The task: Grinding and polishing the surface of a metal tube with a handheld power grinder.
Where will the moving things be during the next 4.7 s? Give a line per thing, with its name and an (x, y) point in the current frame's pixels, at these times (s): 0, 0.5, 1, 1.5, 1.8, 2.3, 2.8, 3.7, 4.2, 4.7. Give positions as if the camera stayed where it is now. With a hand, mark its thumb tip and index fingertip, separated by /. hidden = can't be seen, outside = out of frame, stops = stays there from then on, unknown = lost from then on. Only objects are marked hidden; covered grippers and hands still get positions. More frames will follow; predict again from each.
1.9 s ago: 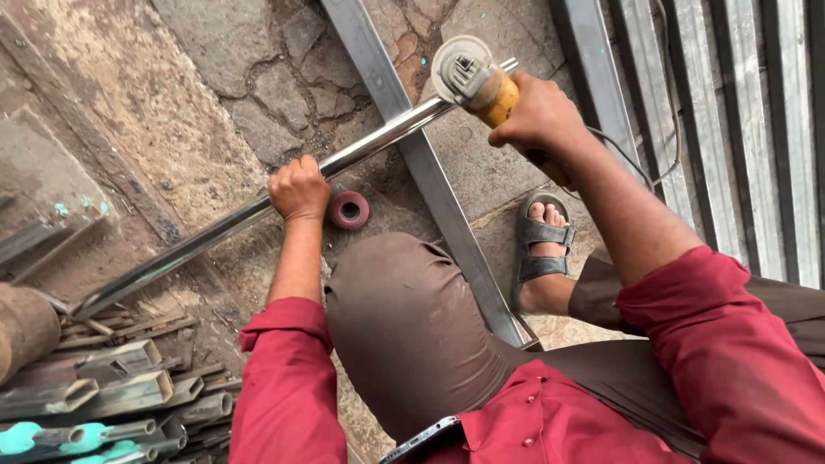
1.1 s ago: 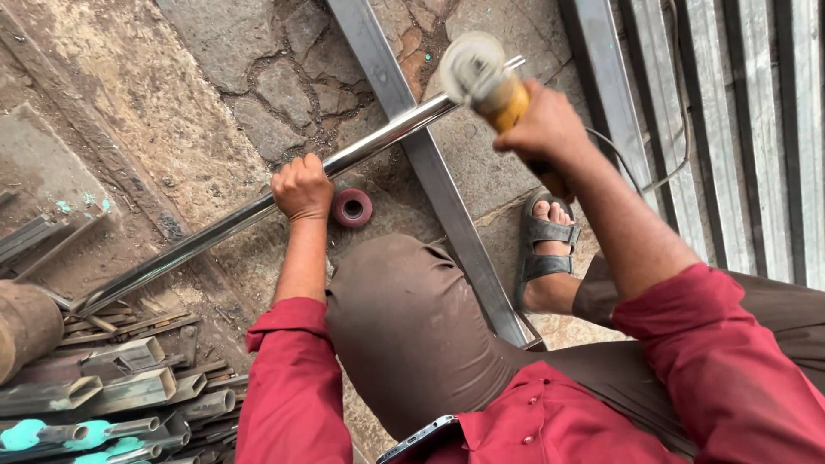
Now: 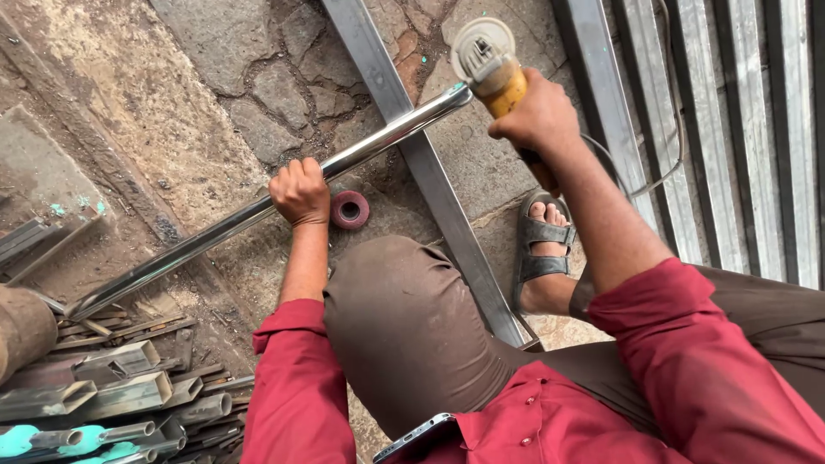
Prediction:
yellow angle grinder: (505, 94) (512, 115) (496, 107) (508, 112) (491, 118) (495, 86) (518, 107) (507, 92) (488, 83) (494, 96)
left hand: (303, 162)/(309, 174) (304, 161)/(309, 171) (304, 165)/(307, 171) (317, 175)/(309, 166) (320, 177)/(308, 166) (318, 173)/(310, 165) (313, 170)/(309, 167) (324, 183)/(313, 172) stops
right hand: (491, 134)/(520, 80) (502, 143)/(517, 98) (484, 141)/(508, 91) (492, 143)/(516, 102) (479, 147)/(502, 100) (481, 124)/(508, 79) (506, 137)/(530, 97) (494, 124)/(522, 77) (476, 115)/(504, 71) (485, 126)/(508, 79)

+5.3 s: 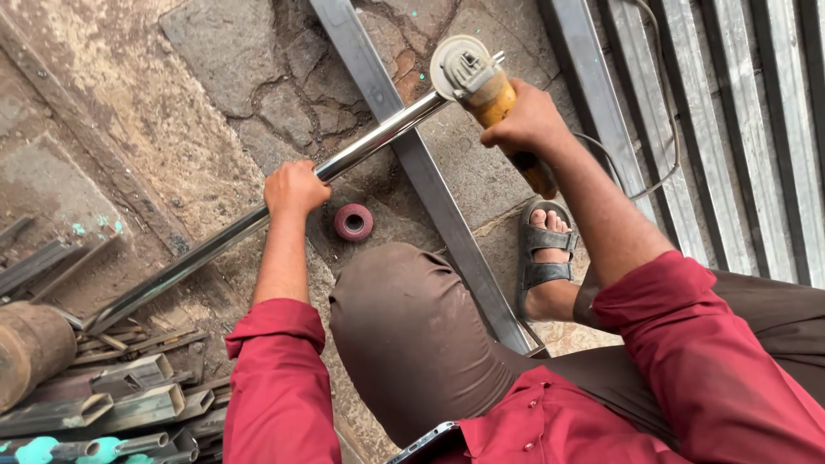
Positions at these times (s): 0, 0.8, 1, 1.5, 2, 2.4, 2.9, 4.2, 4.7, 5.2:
yellow angle grinder: (494, 106) (490, 87) (487, 84) (511, 92) (499, 98) (494, 114) (505, 112) (550, 114) (510, 109) (517, 122)
left hand: (324, 183)/(312, 175) (322, 186)/(309, 177) (323, 189)/(311, 178) (306, 174)/(310, 179) (305, 173)/(309, 183) (304, 173)/(309, 183) (303, 169)/(309, 180) (332, 184)/(325, 173) (334, 192)/(326, 179) (332, 192)/(323, 188)
right hand: (486, 133)/(507, 91) (487, 124)/(503, 81) (483, 121)/(499, 76) (507, 124)/(524, 82) (495, 139)/(509, 94) (490, 146)/(504, 98) (490, 143)/(511, 103) (530, 138)/(553, 106) (497, 138)/(526, 92) (505, 153)/(534, 104)

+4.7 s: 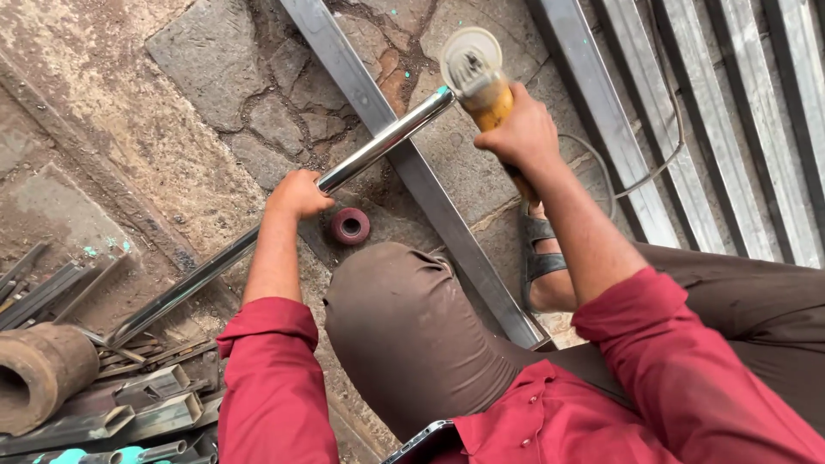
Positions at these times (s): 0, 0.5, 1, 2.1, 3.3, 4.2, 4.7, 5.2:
yellow angle grinder: (491, 108) (498, 121) (482, 91) (480, 114) (487, 105) (474, 108) (475, 102) (478, 117)
left hand: (329, 202)/(321, 190) (326, 202)/(318, 199) (322, 198)/(314, 185) (319, 194)/(309, 185) (317, 197)/(309, 189) (308, 186)/(309, 189) (314, 183)/(309, 190) (323, 197)/(310, 186)
right hand: (480, 138)/(505, 91) (489, 152)/(514, 102) (477, 125)/(500, 80) (472, 148)/(491, 104) (479, 141)/(500, 92) (473, 142)/(488, 97) (468, 140)/(486, 92) (469, 150)/(485, 105)

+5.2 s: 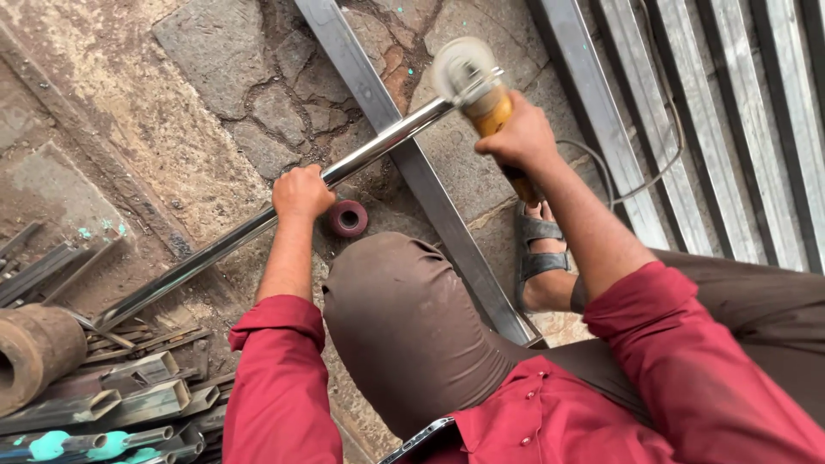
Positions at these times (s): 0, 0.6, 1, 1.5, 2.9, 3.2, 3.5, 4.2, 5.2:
yellow angle grinder: (491, 115) (488, 115) (494, 104) (493, 119) (501, 102) (490, 96) (486, 91) (485, 121) (488, 113)
left hand: (330, 191)/(316, 179) (329, 193)/(323, 180) (329, 192)/(322, 179) (328, 189)/(320, 177) (326, 193)/(317, 183) (318, 182)/(315, 185) (311, 174)/(316, 185) (313, 173)/(314, 181) (318, 179)/(317, 175)
right hand: (481, 147)/(498, 103) (478, 149)/(497, 98) (481, 139)/(503, 99) (488, 144)/(501, 103) (494, 138)/(516, 94) (490, 134)/(509, 87) (490, 133)/(505, 87) (478, 154)/(492, 108) (486, 148)/(501, 108)

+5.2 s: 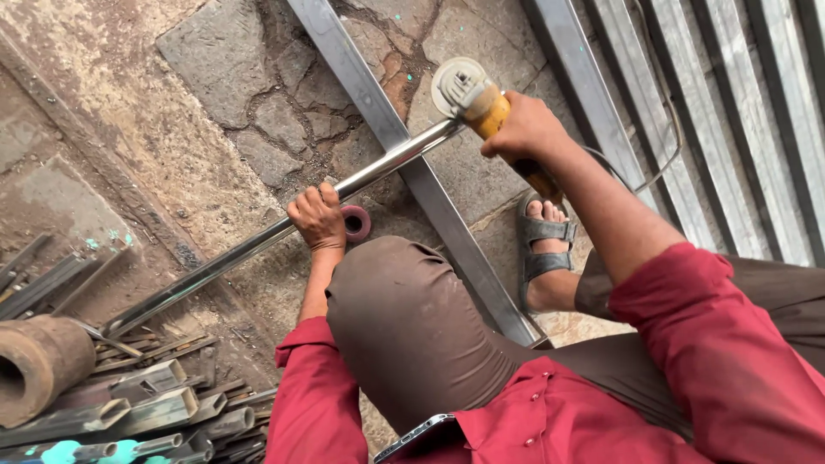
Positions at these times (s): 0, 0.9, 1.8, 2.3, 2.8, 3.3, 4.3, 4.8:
yellow angle grinder: (489, 119) (499, 137) (495, 134) (503, 122) (485, 117) (504, 112) (530, 130) (514, 140)
right hand: (488, 153)/(501, 114) (488, 166)/(507, 128) (485, 161)/(506, 119) (491, 150)/(512, 111) (488, 152)/(497, 104) (508, 147)/(514, 101) (510, 153)/(534, 116) (497, 165)/(524, 130)

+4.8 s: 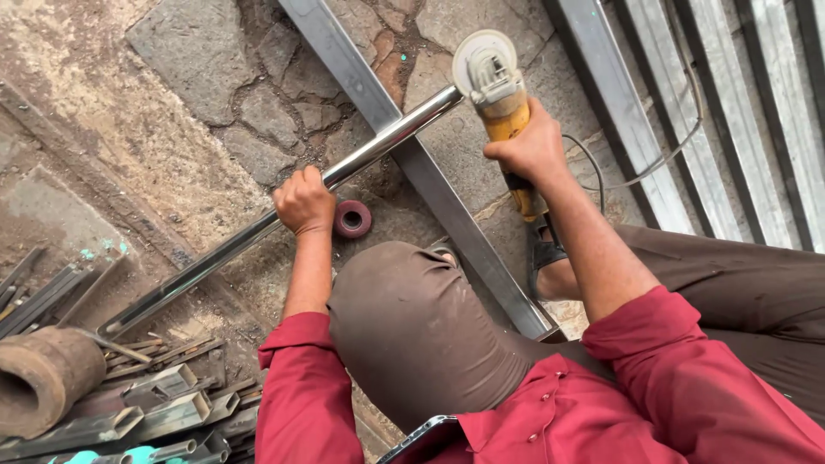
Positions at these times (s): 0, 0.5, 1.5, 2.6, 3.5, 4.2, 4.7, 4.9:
yellow angle grinder: (507, 120) (507, 147) (510, 108) (491, 103) (501, 105) (493, 86) (488, 95) (476, 82)
shiny round steel tube: (302, 198) (300, 196) (318, 190) stops
left hand: (305, 172)/(313, 181) (301, 169)/(308, 177) (335, 179)/(330, 173) (320, 163)/(326, 177) stops
right hand: (489, 147)/(517, 108) (494, 175)/(518, 131) (497, 141)/(522, 99) (483, 139)/(508, 92) (494, 135)/(511, 91) (490, 124)/(510, 80) (490, 131)/(501, 85) (479, 123)/(492, 73)

